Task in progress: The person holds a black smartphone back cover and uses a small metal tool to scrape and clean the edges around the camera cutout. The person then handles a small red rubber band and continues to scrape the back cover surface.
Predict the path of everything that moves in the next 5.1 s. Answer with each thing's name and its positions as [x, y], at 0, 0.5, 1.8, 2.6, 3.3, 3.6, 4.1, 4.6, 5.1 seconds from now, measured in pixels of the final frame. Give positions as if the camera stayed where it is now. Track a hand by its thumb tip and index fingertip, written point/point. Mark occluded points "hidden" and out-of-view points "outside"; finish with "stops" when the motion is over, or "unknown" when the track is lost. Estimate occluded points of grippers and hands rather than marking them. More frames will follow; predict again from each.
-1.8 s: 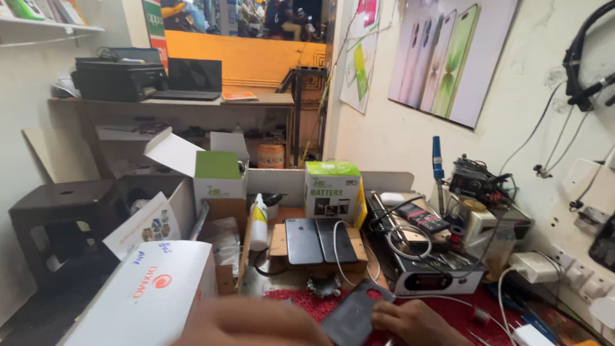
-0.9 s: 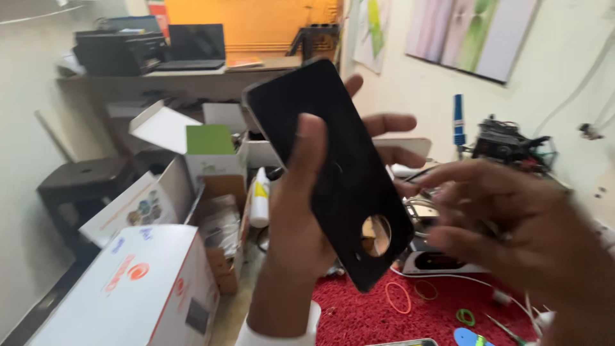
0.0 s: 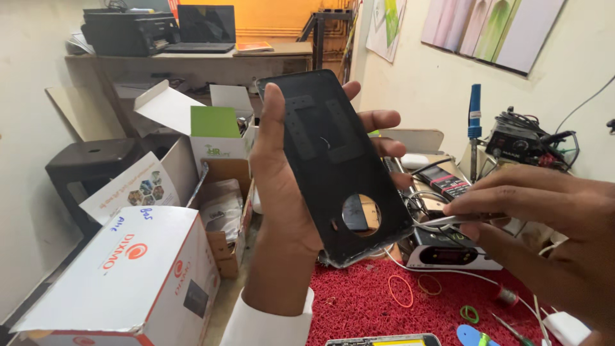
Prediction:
black smartphone back cover: [335, 163] [333, 167] [312, 182] [311, 191] [308, 191] [308, 192] [317, 182] [307, 174] [316, 174]
metal tweezers: [450, 220] [437, 235] [417, 248] [413, 262] [409, 257] [406, 256] [450, 231] [458, 242] [432, 247]
left hand: [261, 96]/[353, 88] [257, 95]/[361, 94] [230, 120]/[344, 94] [211, 132]/[341, 90] [211, 134]/[338, 92] [212, 134]/[338, 93] [222, 135]/[339, 87] [211, 125]/[340, 63] [234, 122]/[366, 73]
right hand: [469, 229]/[452, 208] [461, 245]/[446, 224] [423, 261]/[407, 244] [421, 272]/[404, 253] [411, 272]/[402, 252] [411, 271]/[401, 249] [432, 252]/[430, 232] [451, 260]/[442, 239] [426, 264]/[425, 243]

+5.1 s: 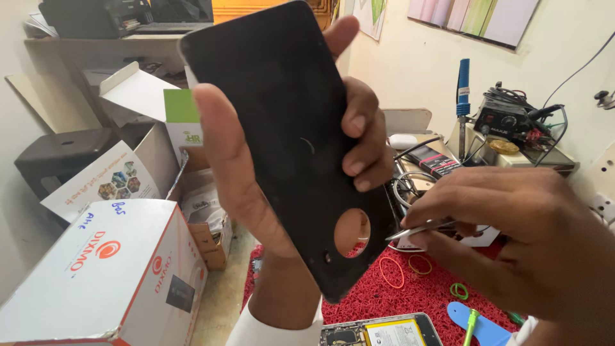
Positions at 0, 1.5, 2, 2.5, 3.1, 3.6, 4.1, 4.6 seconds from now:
black smartphone back cover: [293, 154] [280, 164] [270, 157] [241, 152] [236, 153] [229, 149] stops
metal tweezers: [423, 228] [405, 211] [433, 212] [412, 213] [389, 205] [404, 203] stops
left hand: [194, 97]/[346, 34] [178, 122]/[286, 54] [162, 120]/[274, 44] [118, 138]/[251, 39] [114, 157]/[241, 51] [103, 152]/[232, 43] [105, 158]/[229, 47] [104, 158]/[226, 47]
right hand: [417, 246]/[416, 224] [399, 229]/[402, 207] [416, 228]/[413, 207] [406, 228]/[393, 205] [397, 217]/[392, 202] [391, 214]/[391, 199] [389, 215]/[388, 196] [389, 211]/[390, 192]

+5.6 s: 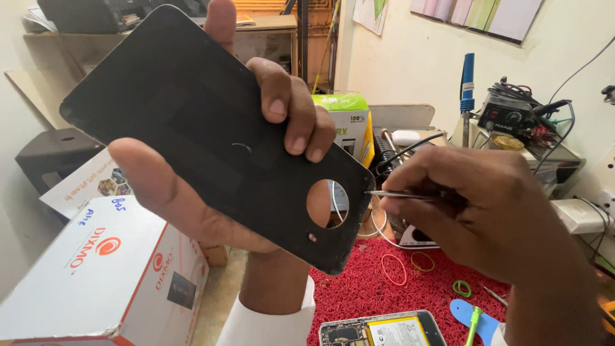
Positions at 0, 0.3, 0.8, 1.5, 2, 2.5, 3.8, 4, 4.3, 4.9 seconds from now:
black smartphone back cover: [225, 142] [221, 140] [217, 139] [213, 137] [214, 140] [215, 133] [302, 73] [302, 73] [303, 73] [309, 75]
metal tweezers: [407, 195] [384, 189] [382, 187] [399, 187] [394, 195] [396, 189] [447, 134] [466, 146] [470, 153] [465, 152]
left hand: [102, 154]/[226, 30] [102, 156]/[221, 31] [80, 145]/[214, 29] [86, 144]/[211, 31] [89, 150]/[208, 38] [103, 115]/[228, 22] [393, 118]/[399, 110] [395, 119]/[400, 112] [392, 121]/[399, 114] [390, 121]/[397, 117]
right hand: [392, 204]/[395, 186] [398, 197]/[392, 182] [395, 195]/[392, 180] [383, 196]/[392, 178] [384, 206]/[388, 187] [392, 198]/[392, 179] [454, 146]/[449, 134] [449, 153]/[454, 140] [443, 154]/[451, 142] [440, 153]/[449, 144]

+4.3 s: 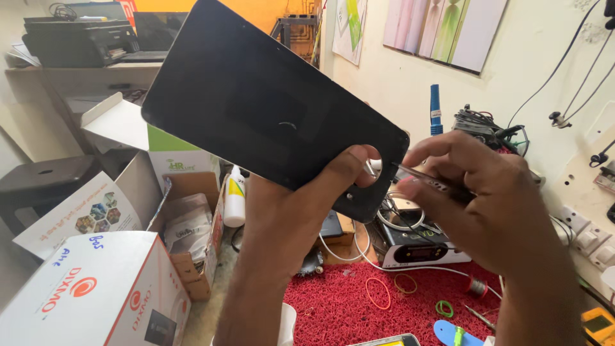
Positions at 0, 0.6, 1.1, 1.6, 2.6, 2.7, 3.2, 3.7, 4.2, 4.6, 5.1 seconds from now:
black smartphone back cover: [275, 114] [280, 114] [281, 118] [278, 114] [274, 113] [275, 114] [273, 114] [272, 114] [269, 106] [269, 105] [259, 96]
metal tweezers: [430, 181] [426, 180] [431, 184] [426, 187] [418, 186] [423, 184] [405, 176] [403, 173] [405, 178] [417, 197] [386, 215]
left hand: [356, 156]/[363, 149] [355, 155]/[362, 151] [356, 156]/[362, 152] [353, 155]/[362, 150] [353, 155]/[358, 149] [353, 155]/[358, 149] [353, 155]/[358, 147] [352, 153]/[356, 144] [357, 159]/[357, 148] [359, 157]/[356, 148] [343, 150]/[348, 150]
right hand: [407, 181]/[414, 170] [405, 181]/[412, 173] [403, 187]/[416, 178] [402, 192]/[414, 180] [404, 192]/[409, 179] [407, 190]/[408, 179] [411, 185]/[409, 178] [416, 183]/[410, 176] [411, 186]/[407, 176] [400, 204]/[401, 191] [377, 224]/[384, 212]

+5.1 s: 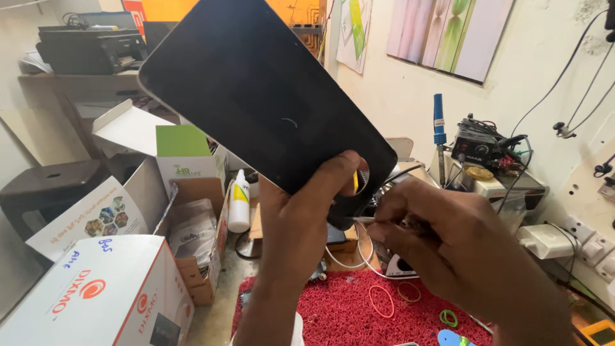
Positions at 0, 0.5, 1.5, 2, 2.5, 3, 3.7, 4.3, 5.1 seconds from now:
black smartphone back cover: [269, 108] [265, 109] [341, 147] [386, 297] [375, 320] stops
metal tweezers: [389, 222] [391, 226] hidden hidden [394, 208] [350, 263] [360, 275] [358, 278] [352, 296]
small metal razor blade: hidden hidden hidden hidden hidden hidden [431, 239] [399, 261] [369, 283]
left hand: [347, 159]/[353, 158] [340, 158]/[350, 155] [368, 179]/[382, 164] [374, 313]/[362, 305] [422, 250]/[427, 241] [353, 267]/[360, 250] [358, 284]/[367, 278] [355, 283]/[369, 282] [372, 297]/[367, 292]
right hand: [380, 231]/[387, 219] [382, 236]/[380, 222] [598, 168]/[588, 166] outside [405, 212]/[400, 205] [441, 245]/[442, 235] [444, 245]/[443, 238] [410, 257]/[405, 255] [381, 284]/[382, 288]

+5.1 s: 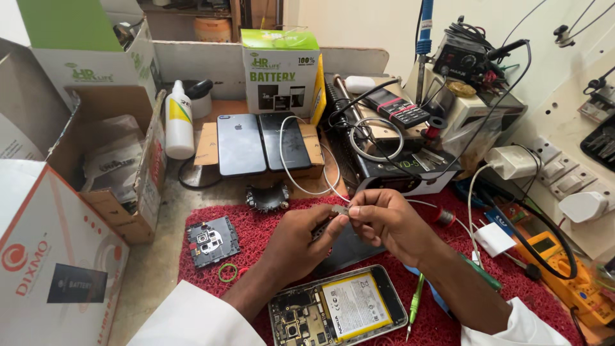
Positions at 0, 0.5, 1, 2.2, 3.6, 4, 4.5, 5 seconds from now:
left hand: [346, 223]/[339, 219] [346, 223]/[337, 224] [344, 222]/[334, 227] [344, 221]/[333, 233] [344, 224]/[339, 219] [344, 224]/[338, 226] stops

